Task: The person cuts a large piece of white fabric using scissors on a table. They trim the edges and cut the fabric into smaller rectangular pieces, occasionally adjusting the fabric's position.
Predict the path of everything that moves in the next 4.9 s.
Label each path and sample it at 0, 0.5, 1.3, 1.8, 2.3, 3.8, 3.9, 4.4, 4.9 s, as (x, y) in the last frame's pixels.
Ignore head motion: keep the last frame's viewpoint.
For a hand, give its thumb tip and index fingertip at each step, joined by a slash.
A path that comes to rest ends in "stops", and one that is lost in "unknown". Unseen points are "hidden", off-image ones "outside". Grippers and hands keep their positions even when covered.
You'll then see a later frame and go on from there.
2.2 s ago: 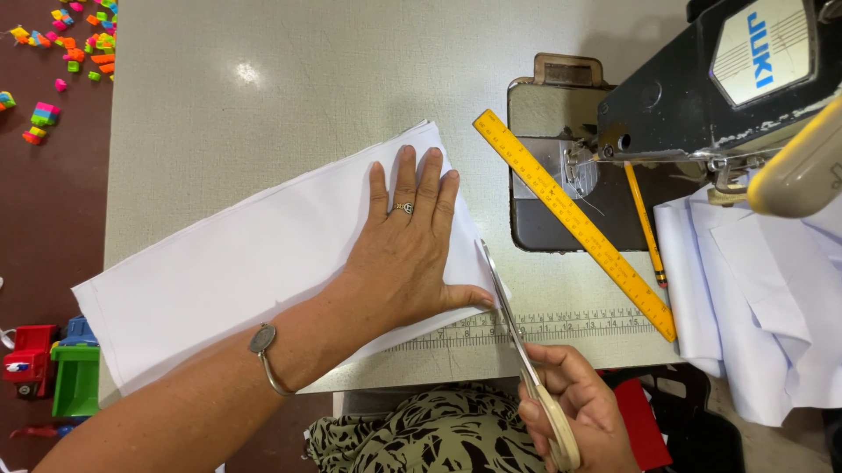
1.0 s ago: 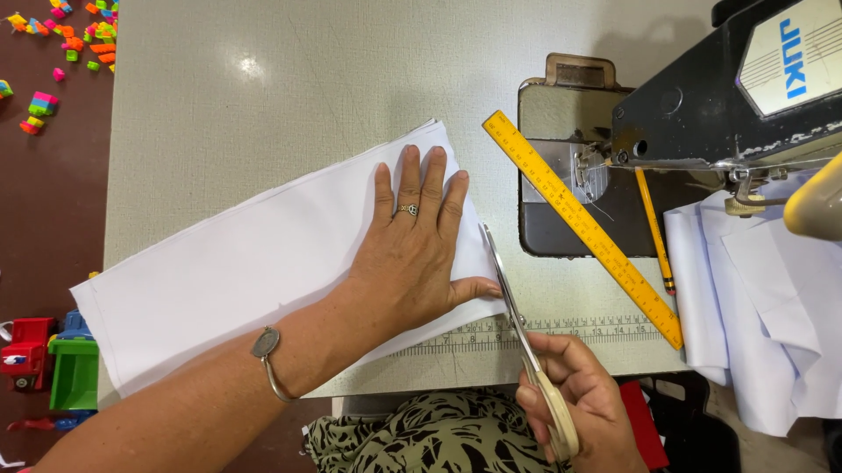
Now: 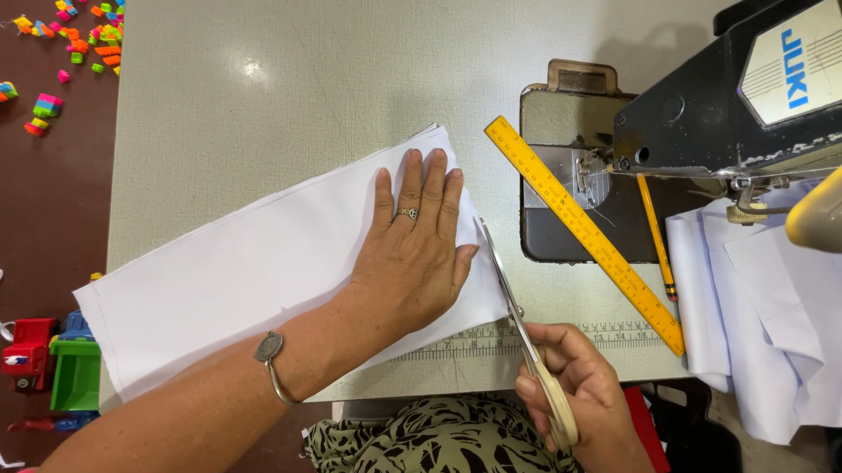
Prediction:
scissors with cream handles: (525, 339) (526, 339) (568, 387) (563, 376) (552, 387) (541, 394) (541, 393) (542, 389) (541, 386)
folded white fabric piece: (291, 264) (293, 264) (316, 279) (318, 287) (322, 288) (321, 282) stops
left hand: (476, 246)/(457, 173) (478, 249)/(449, 171) (485, 372)/(509, 295) (489, 334)/(496, 279) (488, 329)/(495, 277) (493, 334)/(495, 279) (494, 337)/(495, 278) (495, 342)/(492, 275) (498, 343)/(490, 273)
right hand: (519, 384)/(518, 336) (514, 386)/(517, 338) (576, 442)/(567, 385) (568, 421)/(559, 372) (552, 453)/(550, 379) (543, 464)/(538, 392) (540, 461)/(537, 391) stops

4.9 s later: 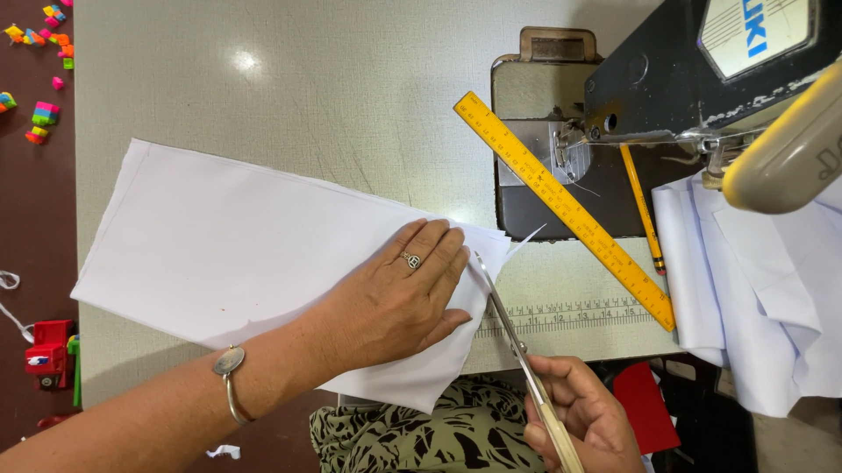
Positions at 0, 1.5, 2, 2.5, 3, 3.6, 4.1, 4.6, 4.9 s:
scissors with cream handles: (526, 361) (532, 361) (531, 355) (529, 356) (525, 348) (527, 347) (525, 340) (535, 336) (530, 330)
right hand: (526, 429)/(522, 366) (530, 434)/(527, 373) (527, 419)/(527, 367) (520, 421)/(522, 360) (516, 401)/(519, 353) (517, 401)/(520, 352) (514, 392)/(517, 340) (532, 385)/(528, 337) (523, 376)/(522, 329)

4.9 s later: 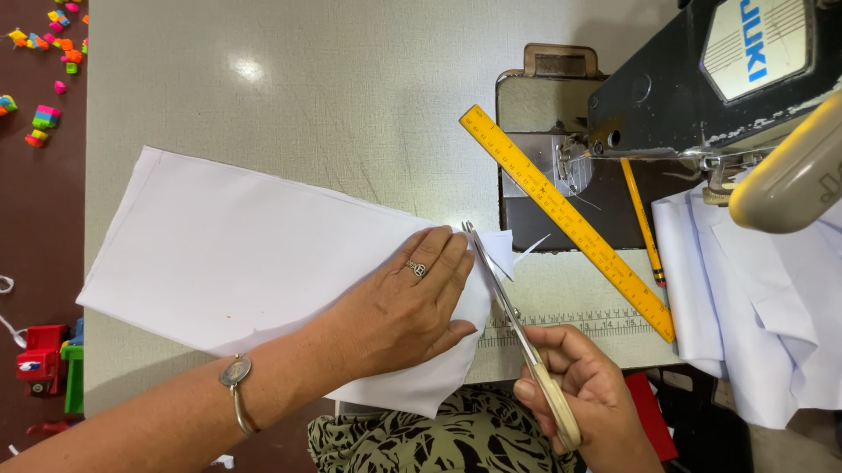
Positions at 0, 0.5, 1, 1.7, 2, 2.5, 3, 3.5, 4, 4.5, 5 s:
scissors with cream handles: (522, 338) (598, 330) (579, 369) (533, 388) (529, 378) (533, 370) (530, 370) (524, 364) (522, 360) (524, 356) (522, 352)
thin white fabric strip: (529, 250) (525, 264) (580, 253) stops
triangular white fabric scrap: (499, 250) (621, 226) stops
left hand: (479, 330)/(471, 254) (477, 327)/(469, 252) (468, 300)/(482, 260) (443, 264)/(467, 270) (449, 265)/(470, 261) (481, 297)/(471, 259) (478, 299)/(466, 257) (479, 301)/(463, 254) (479, 299)/(461, 253) (484, 300)/(464, 250) (487, 301)/(469, 248)
right hand: (515, 384)/(515, 337) (595, 380)/(585, 333) (568, 425)/(572, 366) (544, 449)/(530, 391) (532, 441)/(522, 378) (536, 439)/(529, 373) (533, 445)/(530, 375) (529, 426)/(521, 371) (520, 430)/(519, 371) (528, 421)/(521, 366) (515, 406)/(515, 358)

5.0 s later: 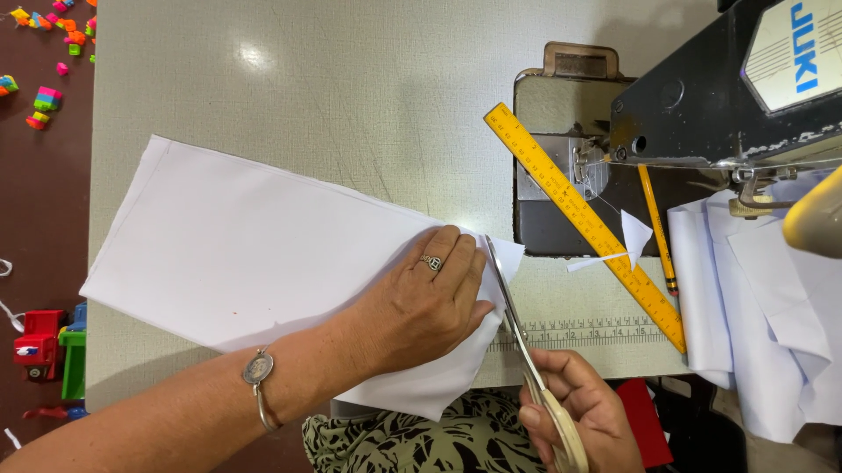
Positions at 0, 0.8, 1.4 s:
scissors with cream handles: (528, 356) (524, 337) (586, 309)
triangular white fabric scrap: (509, 256) (509, 256) (522, 236)
left hand: (496, 305)/(481, 251) (498, 310)/(480, 251) (488, 297)/(467, 266)
right hand: (519, 411)/(520, 362) (522, 392)/(519, 346) (565, 386)/(581, 325)

